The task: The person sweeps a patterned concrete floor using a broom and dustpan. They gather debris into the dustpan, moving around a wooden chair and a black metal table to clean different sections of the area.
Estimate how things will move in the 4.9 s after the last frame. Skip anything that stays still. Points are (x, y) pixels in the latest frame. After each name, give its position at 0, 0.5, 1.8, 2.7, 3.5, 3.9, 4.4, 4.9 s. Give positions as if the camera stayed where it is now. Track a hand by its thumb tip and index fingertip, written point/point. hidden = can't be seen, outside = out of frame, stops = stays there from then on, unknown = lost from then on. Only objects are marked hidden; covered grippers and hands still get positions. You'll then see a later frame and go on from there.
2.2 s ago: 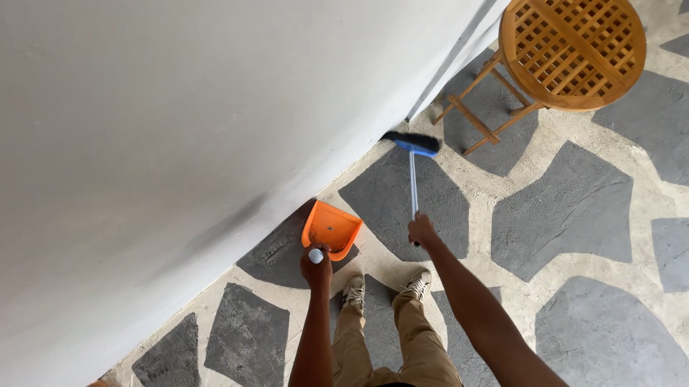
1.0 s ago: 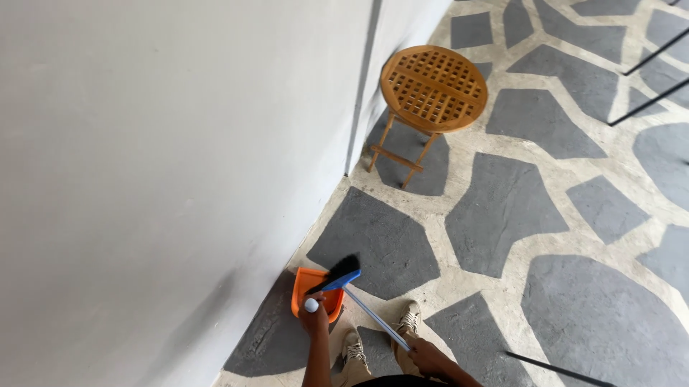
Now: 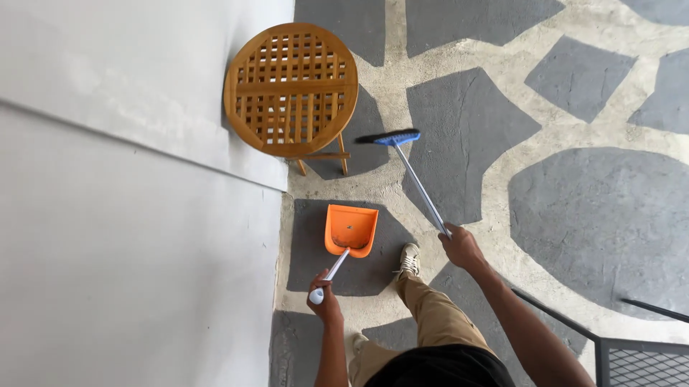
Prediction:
orange long-handled dustpan: (350, 233) (389, 177) (403, 181) (440, 193) (414, 209) (401, 224) (398, 219) (378, 209)
blue broom with black bristles: (395, 143) (410, 101) (436, 173) (585, 210) (456, 207) (527, 257) (405, 220) (481, 252)
left hand: (330, 282)/(331, 285) (357, 215)/(358, 219) (367, 214)/(366, 220) (388, 206)/(394, 210) (367, 220)/(369, 224) (365, 230)/(365, 237) (375, 220)/(378, 224) (308, 223)/(313, 227)
right hand: (441, 234)/(444, 224) (413, 207)/(423, 186) (453, 260)/(451, 255) (539, 274)/(544, 273) (492, 329)/(484, 317) (493, 318)/(487, 321) (433, 336)/(429, 321) (487, 368)/(492, 361)

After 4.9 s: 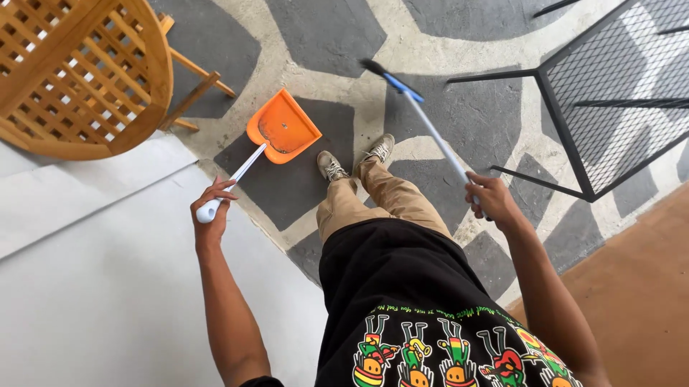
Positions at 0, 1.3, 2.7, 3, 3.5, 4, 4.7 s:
orange long-handled dustpan: (282, 129) (223, 200) (240, 268) (242, 270) (243, 280) (253, 286) (222, 279)
blue broom with black bristles: (404, 89) (278, 87) (156, 221) (217, 223) (180, 244) (225, 262) (245, 152)
left hand: (232, 199)/(238, 201) (214, 279)/(213, 272) (274, 298)/(276, 298) (270, 302)/(272, 298) (272, 296)/(266, 292) (282, 298)/(275, 294) (250, 307)/(236, 302)
right hand: (467, 187)/(468, 176) (367, 157)/(367, 141) (273, 227)/(258, 213) (326, 221)/(310, 210) (292, 227)/(282, 212) (305, 238)/(298, 225) (401, 173)/(396, 159)

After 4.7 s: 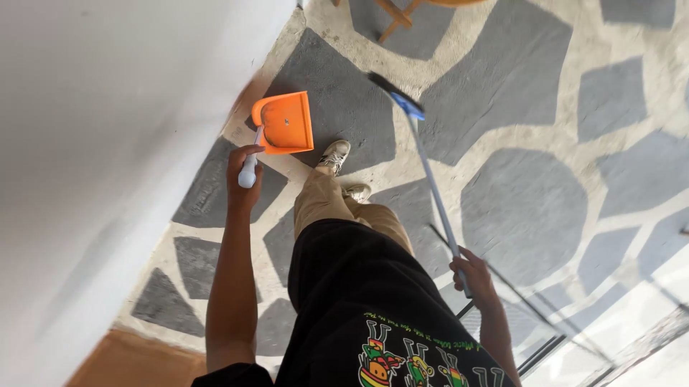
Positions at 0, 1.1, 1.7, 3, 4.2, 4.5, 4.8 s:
orange long-handled dustpan: (282, 125) (338, 146) (319, 170) (299, 164) (460, 290) (473, 328) (471, 331)
blue broom with black bristles: (406, 106) (416, 224) (365, 215) (347, 230) (362, 336) (373, 348) (392, 362)
left hand: (257, 167)/(261, 149) (294, 136)/(309, 133) (283, 140)/(285, 145) (255, 101)/(269, 103) (492, 219)/(496, 225) (550, 295)/(550, 294) (558, 304)/(554, 301)
right hand: (454, 260)/(453, 248) (373, 277)/(368, 279) (298, 252)/(300, 248) (270, 270)/(269, 263) (332, 303)/(332, 308) (368, 327)/(365, 322) (385, 334)/(382, 330)

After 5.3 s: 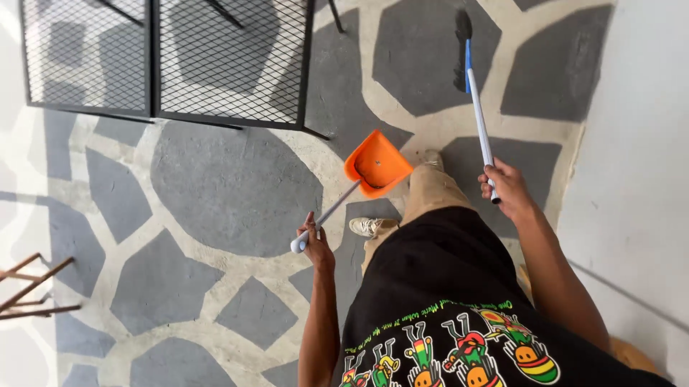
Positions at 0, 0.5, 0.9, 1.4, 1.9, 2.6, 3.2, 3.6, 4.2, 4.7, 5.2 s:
orange long-handled dustpan: (377, 166) (359, 190) (353, 181) (353, 189) (325, 221) (317, 243) (335, 230) (313, 236) (218, 245) (204, 242) (194, 214)
blue broom with black bristles: (468, 67) (509, 84) (475, 38) (443, 92) (317, 219) (445, 185) (334, 210) (459, 191) (371, 226) (170, 242) (296, 192)
left hand: (307, 223)/(311, 230) (297, 220)/(298, 227) (301, 223)/(303, 230) (316, 231)/(319, 234) (311, 248)/(313, 247) (282, 267)/(285, 263) (289, 263)/(288, 259) (251, 275)/(248, 270) (180, 265)/(180, 260) (174, 247)/(175, 243) (143, 233)/(143, 227)
right hand: (485, 169)/(487, 162) (491, 188)/(504, 178) (477, 141)/(485, 130) (427, 180)/(443, 168) (384, 290)/(382, 279) (428, 247)/(435, 244) (436, 288)/(435, 275) (467, 270)/(467, 267) (373, 283)/(373, 286) (237, 316)/(253, 301) (303, 278)/(318, 267)

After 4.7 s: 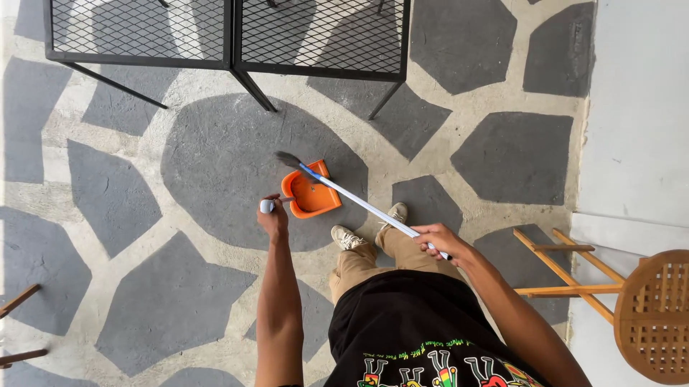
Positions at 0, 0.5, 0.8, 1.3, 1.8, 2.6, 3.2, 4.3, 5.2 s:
orange long-handled dustpan: (310, 191) (304, 156) (301, 115) (295, 93) (242, 96) (225, 97) (220, 104) (184, 103) (175, 101)
blue broom with black bristles: (311, 173) (441, 112) (485, 83) (354, 96) (294, 49) (229, 89) (354, 109) (254, 58) (228, 99)
left hand: (276, 200)/(277, 194) (249, 180)/(248, 173) (244, 140)/(243, 134) (255, 111)/(258, 104) (204, 121)/(205, 115) (221, 114)/(220, 120) (164, 131)/(169, 130) (144, 123)/(151, 118) (159, 118)/(166, 120)
right hand: (415, 238)/(414, 228) (463, 197)/(467, 190) (471, 159)/(473, 164) (381, 168)/(378, 173) (323, 148)/(331, 140) (290, 186)/(299, 181) (367, 188)/(373, 186) (300, 151)/(302, 141) (272, 184)/(278, 179)

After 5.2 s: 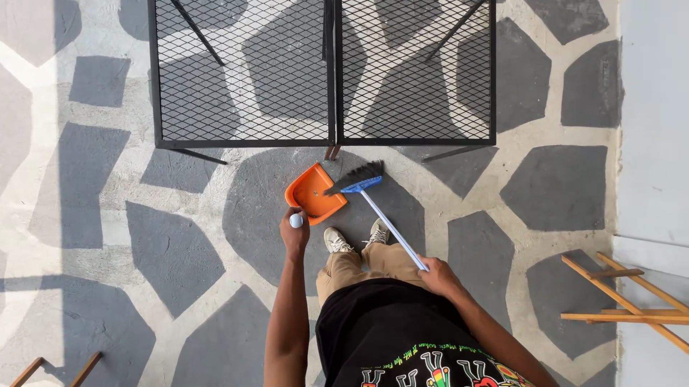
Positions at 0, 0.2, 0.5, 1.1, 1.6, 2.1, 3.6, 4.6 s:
orange long-handled dustpan: (313, 195) (317, 199) (316, 207) (339, 203) (327, 203) (261, 229) (197, 247) (209, 240)
blue broom with black bristles: (360, 187) (380, 168) (405, 163) (349, 177) (453, 177) (381, 222) (207, 118) (230, 155)
left hand: (301, 213)/(304, 212) (292, 218)/(296, 215) (285, 233)/(290, 229) (297, 231)/(297, 225) (250, 249)/(246, 243) (226, 248)/(228, 237) (160, 332)/(156, 328) (137, 326)/(129, 322)
right hand: (419, 273)/(417, 263) (442, 270)/(441, 254) (419, 247)/(422, 239) (471, 270)/(457, 257) (501, 262)/(497, 251) (389, 272)/(385, 276) (273, 191)/(274, 177) (307, 227)/(300, 212)

